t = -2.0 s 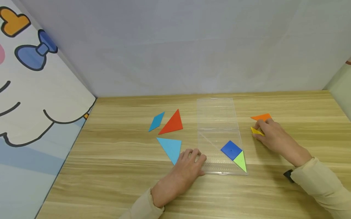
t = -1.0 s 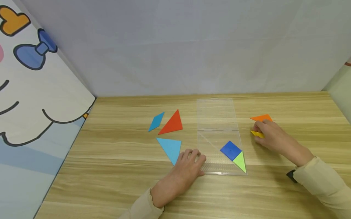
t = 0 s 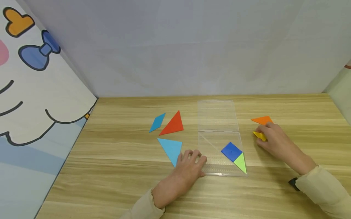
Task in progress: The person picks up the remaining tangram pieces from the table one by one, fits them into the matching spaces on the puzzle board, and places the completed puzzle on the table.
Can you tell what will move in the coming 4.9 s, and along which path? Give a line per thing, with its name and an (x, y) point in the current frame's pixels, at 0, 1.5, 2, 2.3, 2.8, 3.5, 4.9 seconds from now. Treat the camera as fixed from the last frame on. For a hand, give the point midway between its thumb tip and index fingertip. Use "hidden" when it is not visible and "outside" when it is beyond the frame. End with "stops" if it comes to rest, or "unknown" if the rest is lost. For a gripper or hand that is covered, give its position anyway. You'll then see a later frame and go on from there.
small yellow triangle: (261, 136) (256, 135) (248, 134) (240, 136) (234, 138) (225, 139) (219, 143)
right hand: (250, 135) (246, 134) (238, 134) (231, 135) (224, 137) (217, 139) (212, 142)

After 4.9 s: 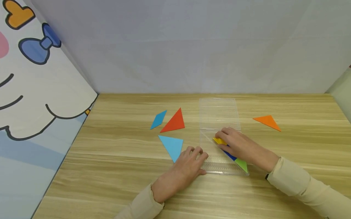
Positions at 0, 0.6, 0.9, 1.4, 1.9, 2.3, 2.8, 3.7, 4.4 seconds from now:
right hand: (213, 141) (214, 140) (215, 141) (215, 140) (220, 137) (227, 134) (238, 129) (250, 124) (254, 121)

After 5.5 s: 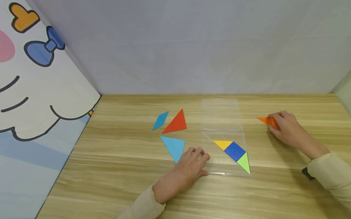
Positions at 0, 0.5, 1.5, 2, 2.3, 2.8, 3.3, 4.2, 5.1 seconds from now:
orange triangle: (270, 122) (270, 122) (269, 120) (271, 123) (270, 124) (270, 126) (270, 126) (268, 126) (256, 129)
right hand: (261, 122) (261, 122) (260, 121) (263, 123) (262, 125) (263, 127) (263, 127) (259, 127) (247, 130)

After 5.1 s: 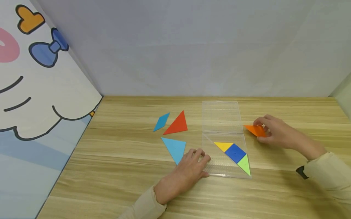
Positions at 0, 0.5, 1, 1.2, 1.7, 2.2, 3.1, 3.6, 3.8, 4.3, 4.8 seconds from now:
orange triangle: (257, 130) (250, 133) (245, 134) (243, 135) (239, 137) (237, 139) stops
right hand: (248, 132) (243, 135) (237, 137) (236, 137) (232, 139) (231, 139) (231, 138) (232, 140) (232, 140) (233, 141) (235, 143)

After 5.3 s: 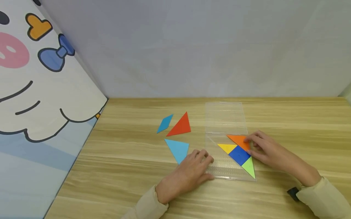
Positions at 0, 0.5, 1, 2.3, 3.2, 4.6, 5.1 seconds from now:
left hand: (209, 166) (205, 157) (197, 148) (177, 132) (167, 122) stops

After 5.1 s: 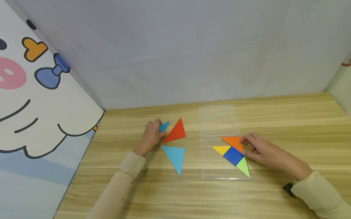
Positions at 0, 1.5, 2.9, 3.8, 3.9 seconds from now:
blue parallelogram: (163, 127) (169, 128) (198, 137) (207, 140) (208, 141)
left hand: (161, 128) (169, 127) (196, 136) (205, 137) (205, 138)

